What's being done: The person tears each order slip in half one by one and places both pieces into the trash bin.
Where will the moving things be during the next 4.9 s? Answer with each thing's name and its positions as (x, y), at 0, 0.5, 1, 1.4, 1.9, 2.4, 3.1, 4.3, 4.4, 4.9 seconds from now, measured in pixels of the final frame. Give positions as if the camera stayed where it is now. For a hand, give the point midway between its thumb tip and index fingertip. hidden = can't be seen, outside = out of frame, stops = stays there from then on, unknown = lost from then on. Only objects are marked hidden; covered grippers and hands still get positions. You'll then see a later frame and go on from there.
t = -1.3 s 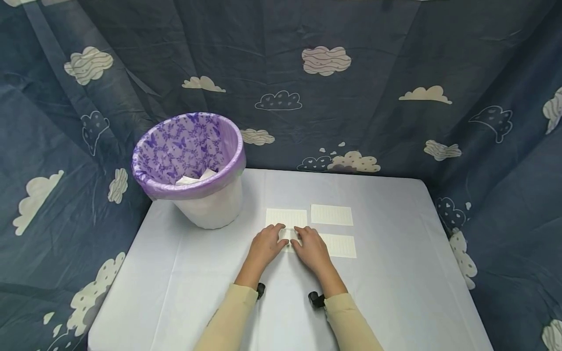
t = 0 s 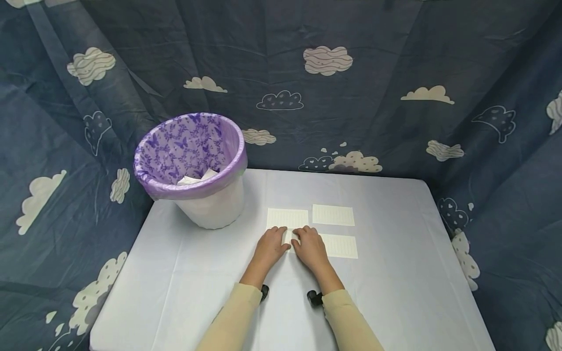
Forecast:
white paper order slip: (290, 241) (290, 241) (290, 242) (291, 240) (294, 230) (296, 228) (296, 231) (298, 231) stops
left hand: (296, 237) (296, 236) (296, 233) (297, 227) (302, 217) stops
right hand: (301, 236) (300, 233) (300, 232) (301, 227) (305, 216) (307, 215) (308, 216) (314, 214) stops

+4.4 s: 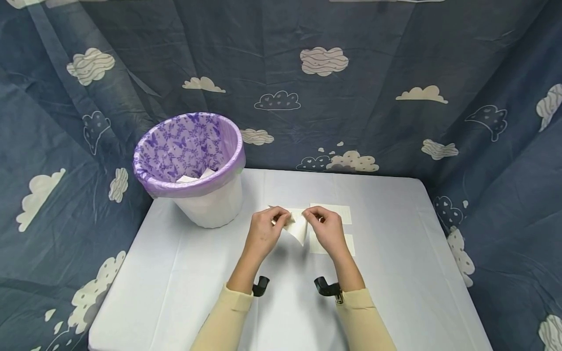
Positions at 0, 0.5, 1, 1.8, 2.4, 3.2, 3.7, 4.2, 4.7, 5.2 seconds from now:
white paper order slip: (297, 228) (298, 227) (302, 226) (311, 223) (317, 211) (282, 168) (243, 151) (218, 153) (217, 163) hidden
left hand: (299, 215) (298, 215) (296, 215) (289, 211) (285, 206) (254, 177) (217, 167) (197, 165) (197, 163) (204, 167)
right hand: (312, 212) (314, 212) (319, 211) (328, 210) (335, 205) (305, 165) (268, 148) (241, 149) (233, 154) (237, 154)

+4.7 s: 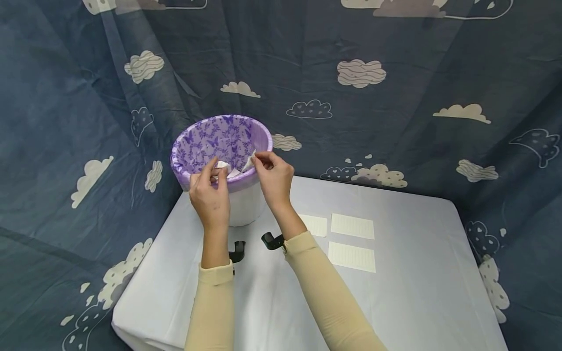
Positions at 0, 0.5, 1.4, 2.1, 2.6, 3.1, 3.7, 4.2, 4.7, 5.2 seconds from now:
white paper order slip: (314, 225) (314, 225) (314, 225) (314, 225) (314, 225) (314, 225) (314, 225) (314, 225) (319, 215) (327, 215)
left hand: (230, 162) (236, 166) (294, 189) (301, 207) (308, 216) (311, 218) (310, 218) (312, 217) (313, 218) (316, 218)
right hand: (264, 156) (268, 157) (317, 187) (328, 211) (324, 219) (320, 217) stops

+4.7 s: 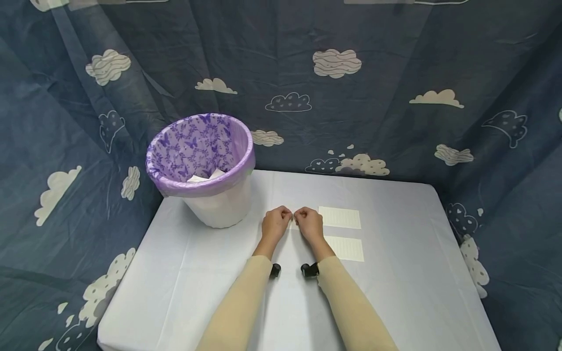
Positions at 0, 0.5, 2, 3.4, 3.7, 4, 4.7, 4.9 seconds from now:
white paper order slip: (293, 218) (296, 220) (309, 211) (311, 211) (311, 211) (313, 207) (316, 204) (319, 200)
left hand: (299, 213) (302, 213) (316, 204) (313, 203) (312, 203) (308, 202) (302, 201) (301, 201)
right hand: (304, 213) (306, 213) (319, 205) (323, 203) (324, 202) (326, 201) (332, 200) (333, 201)

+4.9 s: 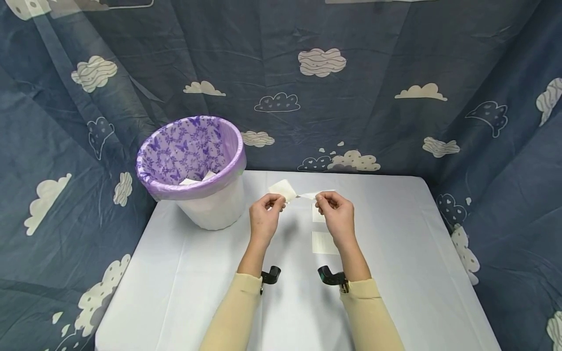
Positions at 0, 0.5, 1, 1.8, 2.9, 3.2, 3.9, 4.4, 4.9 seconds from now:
white paper order slip: (310, 196) (315, 187) (319, 187) (316, 186) (288, 171) (275, 161) (224, 155) (216, 158) (191, 166)
left hand: (293, 198) (289, 198) (284, 197) (287, 196) (268, 181) (246, 173) (210, 165) stops
right hand: (324, 197) (325, 198) (329, 198) (329, 196) (303, 178) (290, 168) (240, 159) (230, 163) (229, 163)

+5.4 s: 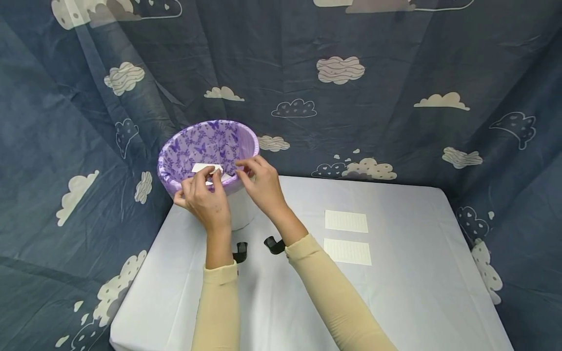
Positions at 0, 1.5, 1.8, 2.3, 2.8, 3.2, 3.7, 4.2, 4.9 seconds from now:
left hand: (224, 167) (271, 176) (291, 187) (313, 210) (326, 223) (336, 234) (346, 243) stops
right hand: (246, 168) (287, 177) (306, 188) (334, 212) (357, 233) (362, 241) stops

